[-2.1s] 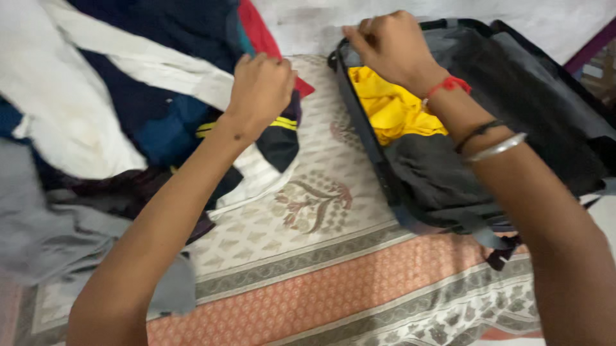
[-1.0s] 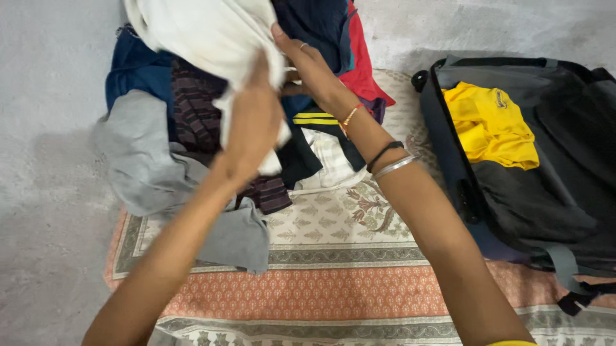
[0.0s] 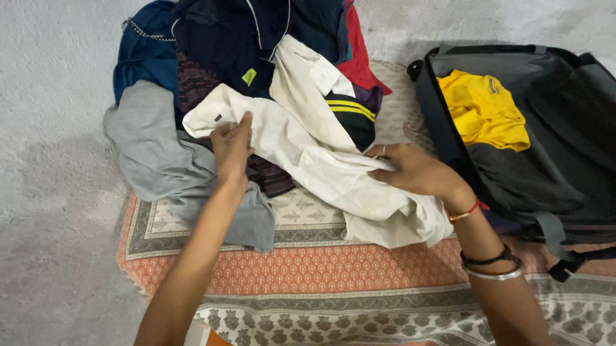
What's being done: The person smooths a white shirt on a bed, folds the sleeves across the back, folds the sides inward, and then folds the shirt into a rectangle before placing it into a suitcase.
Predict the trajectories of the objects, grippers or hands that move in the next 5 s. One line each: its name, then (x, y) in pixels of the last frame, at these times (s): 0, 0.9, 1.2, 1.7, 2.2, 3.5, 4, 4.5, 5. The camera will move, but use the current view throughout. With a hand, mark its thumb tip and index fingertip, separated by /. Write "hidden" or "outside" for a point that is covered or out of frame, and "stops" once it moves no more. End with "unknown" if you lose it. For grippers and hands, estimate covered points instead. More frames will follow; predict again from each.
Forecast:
white long-sleeved shirt: (318, 163) (314, 173) (299, 167) (297, 188) (302, 191) (365, 206) (384, 220) (388, 216) (428, 199)
left hand: (248, 117)/(233, 126) (257, 140)/(261, 124) (257, 160)/(259, 154) (258, 224)/(257, 210) (265, 231)/(268, 213) (337, 252)/(338, 200) (362, 284)/(377, 235) (397, 291)/(419, 251) (437, 321)/(425, 286)
right hand: (373, 178)/(366, 161) (309, 161)/(306, 123) (293, 178)/(286, 151) (310, 225)/(310, 209) (315, 233)/(305, 209) (381, 211)/(384, 181) (425, 198)/(395, 188) (408, 224)/(412, 205) (462, 169)/(459, 150)

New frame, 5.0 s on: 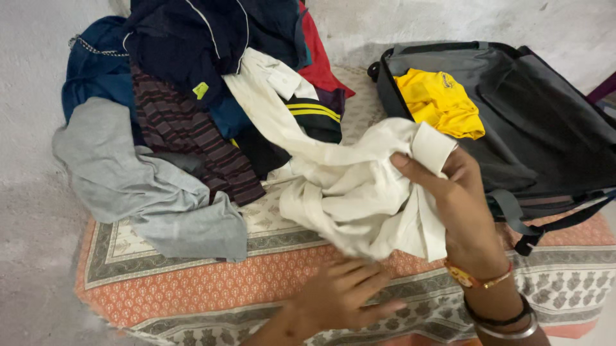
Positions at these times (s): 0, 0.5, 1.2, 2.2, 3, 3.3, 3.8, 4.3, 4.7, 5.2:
white long-sleeved shirt: (366, 192) (406, 166) (279, 206) (259, 227) (258, 244) (261, 252) (264, 240) (262, 234) (266, 239) (270, 238)
left hand: (398, 309)/(384, 277) (340, 193)/(328, 187) (190, 171)/(184, 166) (37, 213)/(30, 200) (232, 327)/(235, 300) (192, 233)/(182, 187) (186, 221)/(180, 192) (161, 173)/(164, 164) (178, 173)/(173, 163) (256, 196)/(259, 156)
right hand: (398, 162)/(394, 144) (502, 120)/(502, 80) (407, 156)/(407, 141) (389, 180)/(401, 145) (338, 298)/(325, 278) (361, 173)/(356, 155) (371, 150)/(369, 137) (366, 149)/(366, 136) (373, 166)/(371, 164) (315, 184)/(306, 145)

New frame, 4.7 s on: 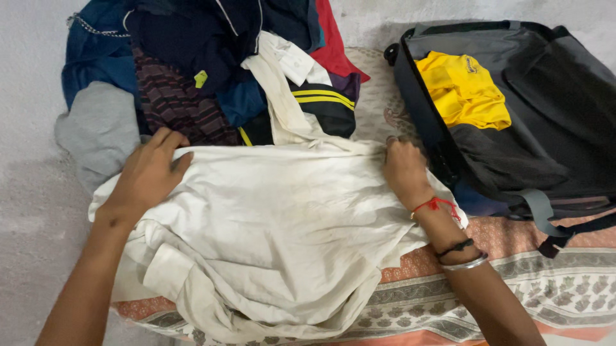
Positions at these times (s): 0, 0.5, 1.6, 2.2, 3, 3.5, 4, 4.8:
white long-sleeved shirt: (279, 226) (285, 227) (277, 220) (267, 224) (272, 221) (262, 230) (266, 227) (269, 239)
left hand: (189, 156)/(183, 146) (270, 183)/(274, 140) (162, 162)/(167, 140) (89, 178)/(68, 146) (124, 277)/(124, 267) (95, 311)/(88, 299) (116, 315)/(100, 304) (134, 336)/(98, 321)
right hand: (393, 151)/(391, 149) (332, 170)/(325, 128) (373, 122)/(370, 116) (350, 137)/(345, 117) (212, 321)/(183, 299) (324, 303)/(317, 291) (387, 277)/(373, 254) (417, 309)/(409, 286)

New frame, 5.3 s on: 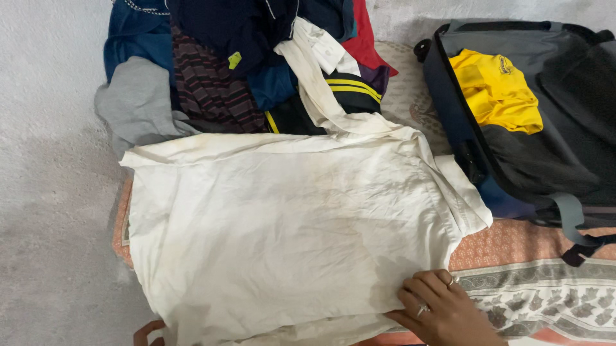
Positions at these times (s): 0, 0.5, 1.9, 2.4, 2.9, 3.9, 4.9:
white long-sleeved shirt: (289, 231) (291, 232) (295, 206) (298, 209) (300, 214) (296, 212) (292, 212)
left hand: (190, 330)/(159, 316) (149, 340)/(136, 317) (146, 215)/(131, 222) (156, 288)/(137, 272) (129, 281)/(105, 265) (148, 276)/(137, 250) (197, 215)/(193, 205)
right hand: (393, 317)/(402, 296) (421, 296)/(420, 276) (413, 205)/(419, 194) (435, 261)/(437, 231) (498, 264)/(491, 244) (459, 279)/(442, 253) (335, 250)/(346, 226)

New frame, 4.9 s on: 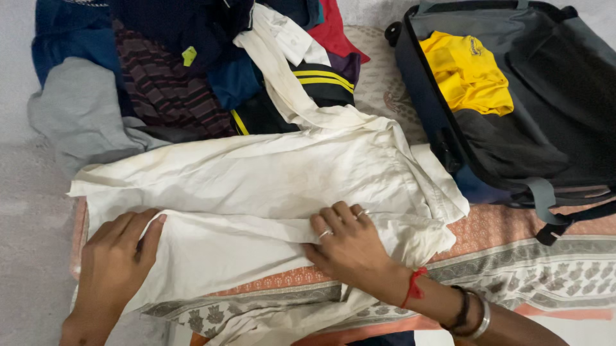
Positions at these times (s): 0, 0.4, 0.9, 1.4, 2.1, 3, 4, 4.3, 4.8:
left hand: (160, 224)/(154, 213) (135, 235)/(139, 214) (319, 223)/(324, 205) (312, 218)/(343, 203) (328, 230)/(337, 220) (319, 208)/(323, 197) (299, 215)/(280, 219) (279, 232)/(265, 225) (230, 206)/(221, 206)
right hand: (312, 247)/(322, 221) (369, 246)/(359, 225) (335, 224)/(333, 207) (389, 231)/(385, 219) (426, 233)/(441, 218) (407, 191)/(422, 175) (363, 222)/(363, 190) (355, 225)/(358, 189) (356, 226)/(358, 191)

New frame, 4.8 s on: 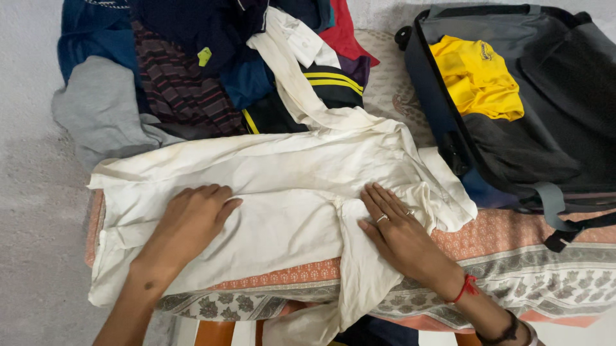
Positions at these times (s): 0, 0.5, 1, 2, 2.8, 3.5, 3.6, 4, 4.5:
white long-sleeved shirt: (274, 207) (270, 208) (271, 205) (265, 208) (270, 220) (266, 220) (266, 220) (267, 218) (268, 214)
left hand: (238, 202)/(229, 202) (130, 227)/(123, 222) (113, 188)/(92, 179) (121, 183)/(123, 169) (133, 231)/(142, 213) (122, 178)/(112, 180) (116, 174)/(107, 178) (130, 173)/(115, 175) (214, 157)/(204, 132)
right hand: (361, 225)/(364, 191) (360, 224)/(363, 191) (364, 173)/(368, 165) (341, 18)/(343, 14) (432, 239)/(403, 223) (385, 139)/(397, 121) (390, 136)/(396, 113) (395, 148)/(393, 130) (384, 178)/(396, 173)

